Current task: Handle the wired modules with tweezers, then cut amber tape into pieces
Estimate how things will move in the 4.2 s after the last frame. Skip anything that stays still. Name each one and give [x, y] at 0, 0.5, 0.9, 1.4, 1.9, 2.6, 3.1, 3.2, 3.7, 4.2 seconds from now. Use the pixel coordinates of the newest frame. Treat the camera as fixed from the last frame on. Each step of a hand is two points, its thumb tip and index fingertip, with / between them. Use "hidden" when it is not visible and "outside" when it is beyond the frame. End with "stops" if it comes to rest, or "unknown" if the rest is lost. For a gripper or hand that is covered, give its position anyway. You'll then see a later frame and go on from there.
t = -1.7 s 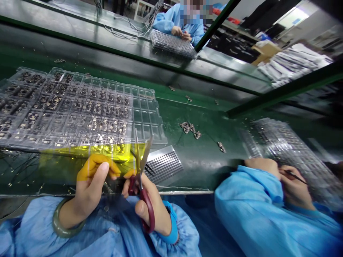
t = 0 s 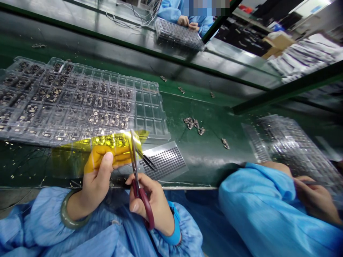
red-handled scissors: [136, 176] [136, 174] [135, 173] [137, 170] [137, 168] [137, 169] [135, 173] [136, 174] [131, 180] [129, 178]
amber tape sheet: [98, 152] [98, 154] [98, 156] [97, 159] [97, 159] [97, 161] [95, 156] [96, 153] [99, 151] [99, 151]
left hand: [110, 152]/[113, 149] [110, 155]/[113, 153] [111, 158]/[114, 156] [114, 161]/[116, 160] [114, 162]/[117, 162] [115, 162]/[117, 163] [112, 158]/[114, 160] [111, 154]/[114, 160] stops
right hand: [128, 209]/[127, 186] [129, 206]/[125, 183] [128, 206]/[125, 181] [131, 197]/[125, 177] [131, 195]/[127, 180] [130, 196]/[130, 185] [134, 212]/[123, 178] [134, 217]/[123, 180] [125, 218]/[120, 185] [123, 211]/[120, 185]

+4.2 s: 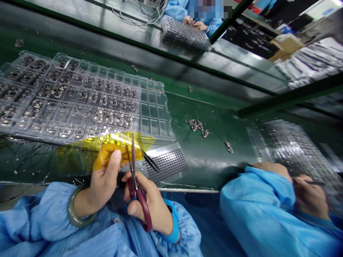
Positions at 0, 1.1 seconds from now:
right hand: [128, 213]/[123, 185] [124, 207]/[123, 185]

